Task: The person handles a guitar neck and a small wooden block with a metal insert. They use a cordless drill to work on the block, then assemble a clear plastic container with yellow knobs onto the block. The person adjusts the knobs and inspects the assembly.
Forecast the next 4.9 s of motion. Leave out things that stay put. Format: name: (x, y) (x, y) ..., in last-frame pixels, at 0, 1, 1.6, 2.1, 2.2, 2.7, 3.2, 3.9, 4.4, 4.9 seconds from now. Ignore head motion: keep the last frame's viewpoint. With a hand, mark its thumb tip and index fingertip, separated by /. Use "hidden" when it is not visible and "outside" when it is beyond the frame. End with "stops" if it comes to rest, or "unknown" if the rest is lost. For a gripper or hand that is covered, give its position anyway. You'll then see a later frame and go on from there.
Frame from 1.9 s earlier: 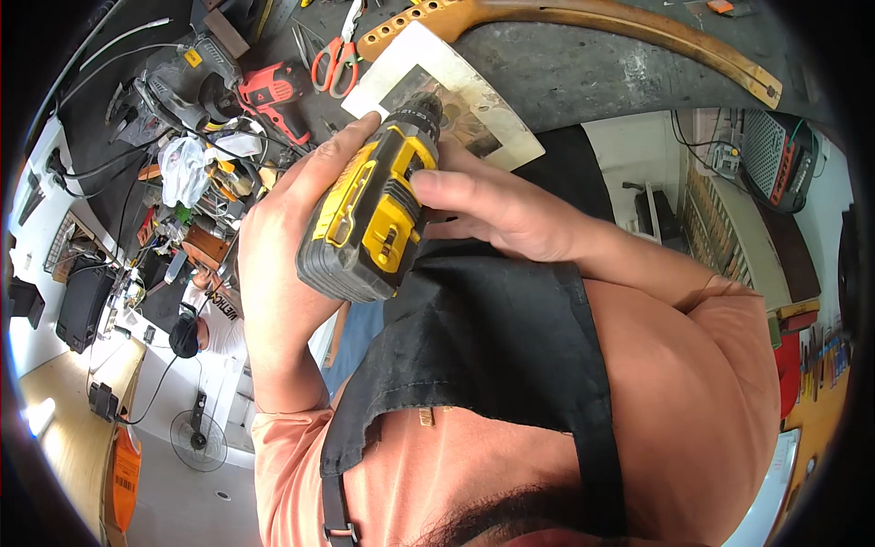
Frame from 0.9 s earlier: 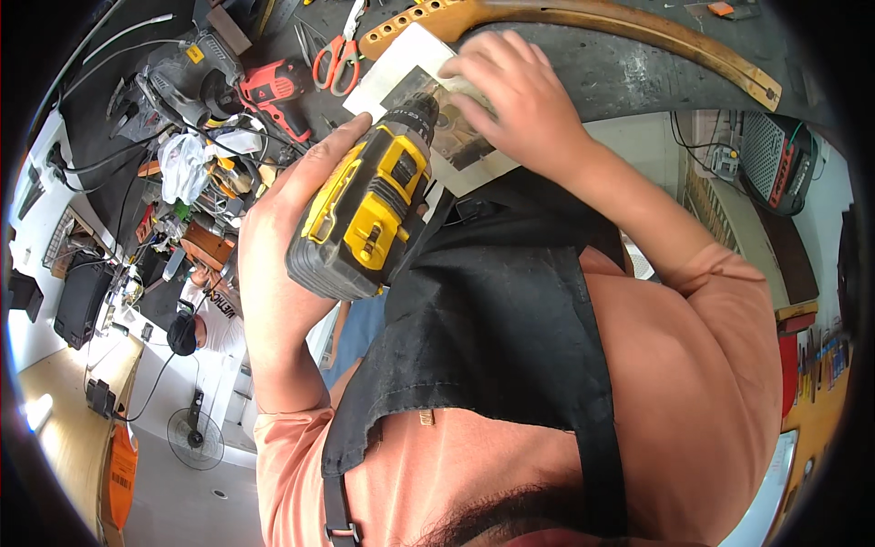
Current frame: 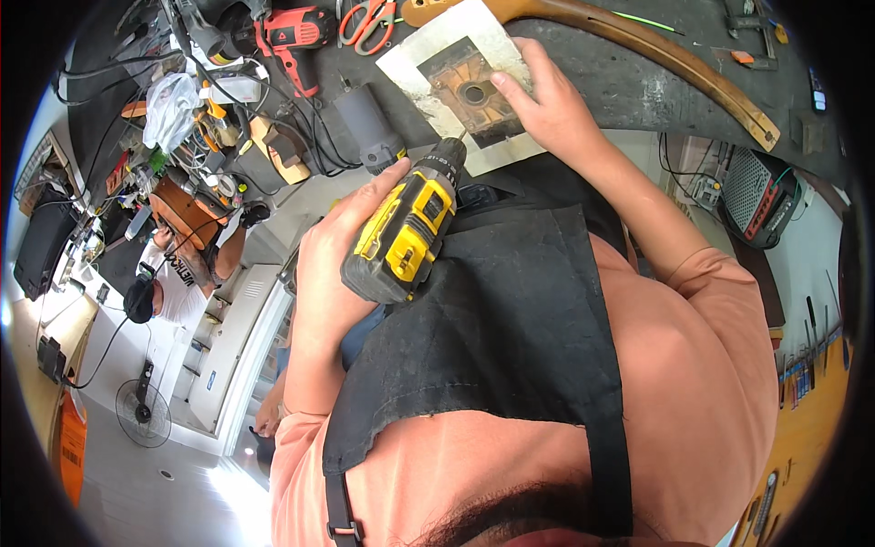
yellow and black cordless drill: (407, 226) (430, 221) (419, 221) (422, 230) (435, 221) (447, 207) (458, 212) (443, 222) (267, 157) (343, 83)
rectangular template plate with cream border: (468, 90) (470, 91) (471, 91) (468, 89) (466, 88) (468, 89) (465, 90) (468, 91) (470, 92) (612, 36)
left hand: (413, 242)/(403, 166) (424, 229)/(427, 164) (420, 233)/(415, 165) (432, 244)/(420, 160) (449, 229)/(439, 144) (455, 219)/(457, 140) (467, 214)/(475, 137) (452, 230)/(453, 147) (302, 167)/(240, 131) (323, 119)/(310, 57)
right hand: (497, 74)/(506, 45) (500, 70)/(504, 45) (511, 73)/(516, 42) (524, 113)/(524, 74) (526, 114)/(532, 75) (516, 126)/(522, 94) (513, 126)/(522, 103) (523, 125)/(523, 90) (534, 124)/(530, 90) (671, 99)/(670, 57)

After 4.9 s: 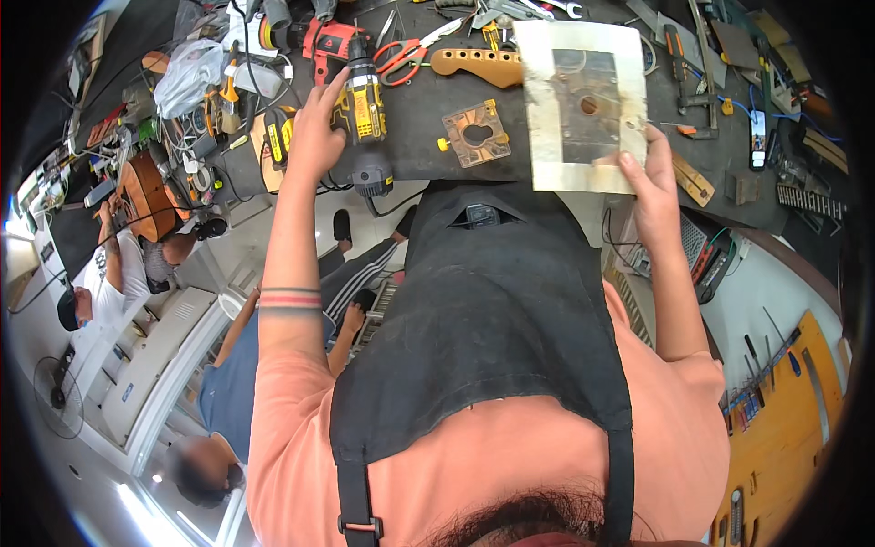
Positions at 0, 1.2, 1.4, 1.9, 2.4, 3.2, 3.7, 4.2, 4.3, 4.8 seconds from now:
rectangular template plate with cream border: (587, 107) (509, 330) (487, 365) (556, 386) (623, 435) (605, 416) (644, 378) (765, 217) (776, 170) (780, 90)
left hand: (332, 130)/(346, 70) (486, 250)/(494, 211) (476, 285)/(477, 256) (535, 331)/(538, 317) (633, 387)/(640, 378) (587, 370)/(609, 345) (633, 321)/(648, 300) (695, 204)/(683, 157) (673, 190)/(657, 148) (598, 215)/(581, 192)
right hand: (624, 151)/(627, 123) (556, 294)/(564, 252) (533, 333)/(542, 296) (559, 360)/(574, 332) (613, 399)/(618, 388) (615, 382)/(610, 372) (628, 359)/(633, 336) (735, 228)/(732, 208) (750, 186)/(745, 168) (765, 116)/(758, 99)

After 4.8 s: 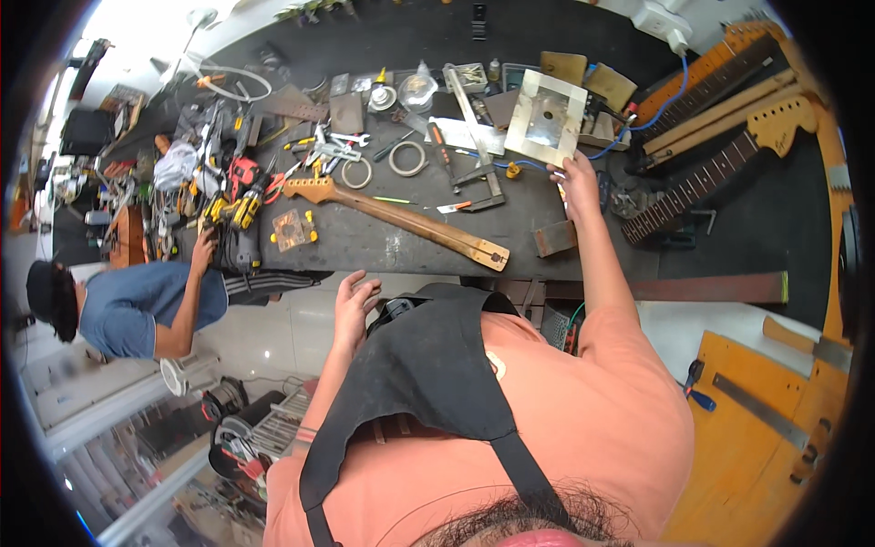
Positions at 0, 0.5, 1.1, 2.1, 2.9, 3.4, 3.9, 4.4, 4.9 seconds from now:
rectangular template plate with cream border: (547, 118) (387, 247) (325, 285) (468, 112) stops
left hand: (369, 284)/(366, 272) (373, 235)/(395, 224) (342, 264)/(359, 253) (314, 248)/(324, 239) (324, 260)/(331, 254) (327, 267)/(335, 261) (308, 269)/(304, 259) (303, 256)/(290, 237) (259, 264)/(262, 254)
right hand: (564, 158)/(558, 148) (463, 265)/(454, 246) (401, 306)/(401, 290) (493, 155)/(491, 152) (489, 147)/(488, 144) (496, 157)/(493, 165) (364, 216)/(365, 204) (302, 241)/(290, 213) (310, 233)/(317, 215)

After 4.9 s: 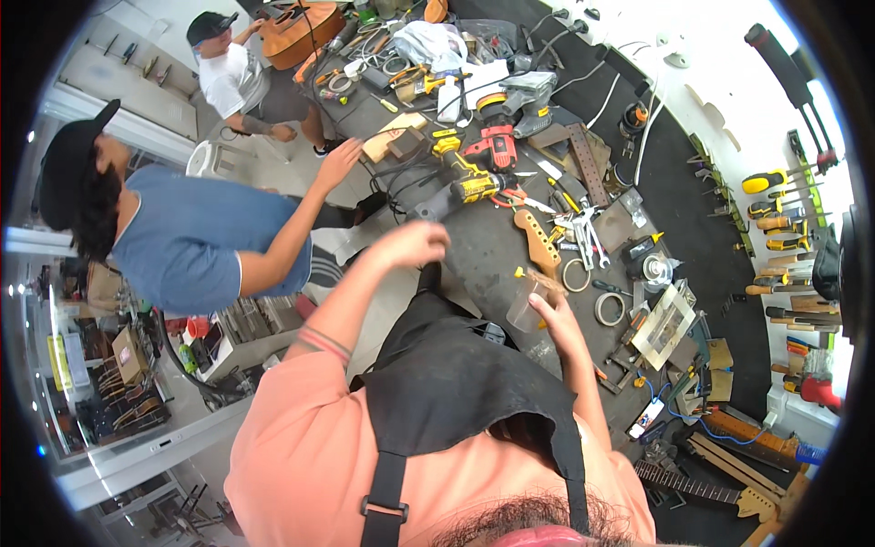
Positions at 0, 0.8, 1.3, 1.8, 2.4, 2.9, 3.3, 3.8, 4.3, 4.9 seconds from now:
clear plastic router base with yellow knobs: (533, 301) (518, 222) (504, 250) (414, 289) (360, 342) (351, 357) (351, 351) (354, 356) (356, 355) (464, 298)
paintbrush with yellow and black handle: hidden (445, 62) (398, 82) (380, 310) (367, 360) (334, 345) (340, 334) (348, 345) (340, 337) (329, 269)
left hand: (442, 247)/(449, 238) (442, 68)/(439, 65) (386, 64)/(407, 62) (366, 317)/(366, 311) (332, 378)/(330, 368) (294, 368)/(296, 364) (303, 360)/(301, 355) (304, 369)/(305, 365) (293, 347)/(295, 339) (328, 274)/(324, 263)
right hand: (527, 300)/(533, 280) (490, 247)/(531, 234) (487, 275)/(516, 239) (415, 304)/(412, 274) (374, 350)/(364, 330) (359, 359)/(348, 335) (361, 355)/(354, 329) (365, 358)/(355, 332) (364, 357)/(357, 331) (457, 315)/(470, 278)

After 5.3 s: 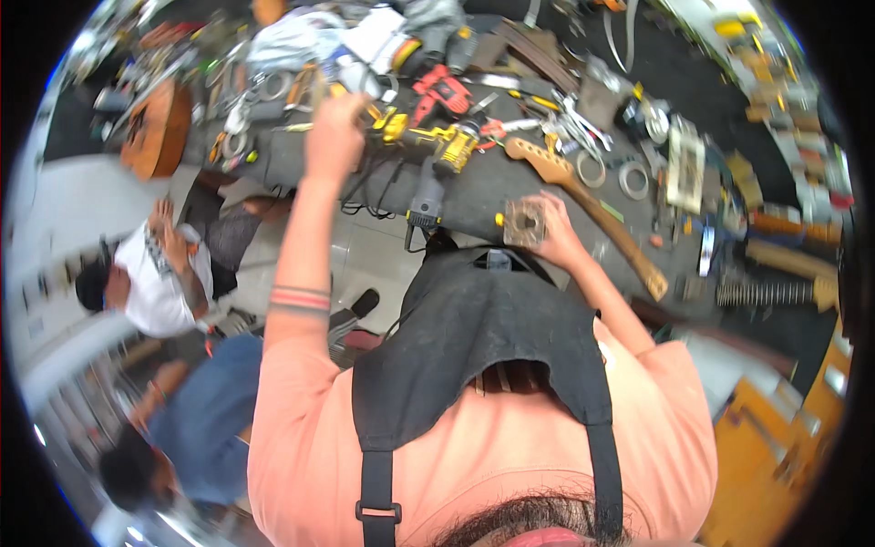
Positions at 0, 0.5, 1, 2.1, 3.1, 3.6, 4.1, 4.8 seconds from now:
clear plastic router base with yellow knobs: (524, 222) (539, 203) (561, 223) (572, 200) (478, 216) (486, 234) (455, 255) (470, 294)
paintbrush with yellow and black handle: (335, 85) (358, 48) stops
metal router edge guide: (564, 121) (564, 121) (564, 121) (564, 121) (564, 125) (564, 267) (522, 302) (505, 326)
left hand: (352, 120)/(365, 94) (497, 189)/(504, 171) (533, 231)/(525, 206) (550, 234)/(547, 202) (453, 215)/(441, 179) (473, 217)/(447, 184) (444, 236)/(428, 201) (482, 289)/(467, 238)
right hand: (518, 240)/(523, 202) (518, 233)/(543, 171) (551, 259)/(556, 192) (569, 236)/(574, 176) (584, 138)/(583, 121) (597, 260)/(585, 246) (563, 297)/(549, 281) (541, 331)/(534, 308)

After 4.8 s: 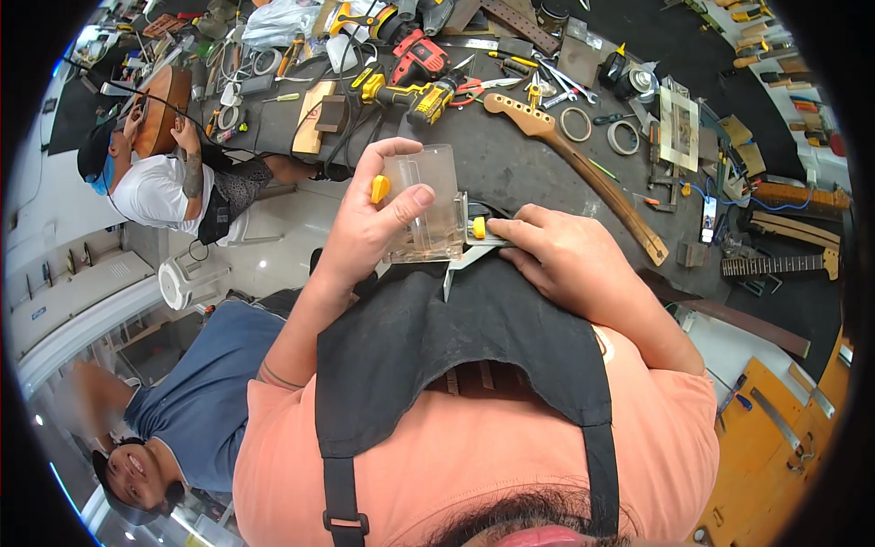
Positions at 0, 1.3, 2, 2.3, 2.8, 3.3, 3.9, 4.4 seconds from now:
clear plastic router base with yellow knobs: (422, 204) (457, 208) (474, 196) (473, 198) (472, 194) (472, 197) (449, 179) (452, 199)
metal router edge guide: (469, 249) (485, 263) (491, 253) (491, 256) (486, 254) (484, 259) (507, 221) (509, 225)
left hand: (432, 191)/(421, 149) (484, 206)/(471, 144) (503, 193)/(495, 143) (502, 201)/(495, 147) (498, 193)/(491, 141) (496, 200)/(489, 141) (447, 221)/(410, 117) (457, 278)/(386, 144)
right hand: (512, 256)/(503, 231) (502, 245)/(508, 233) (507, 237)/(510, 233) (507, 240)/(512, 238) (502, 241)/(507, 231) (500, 240)/(505, 235) (535, 243)/(549, 216) (543, 248)/(566, 231)

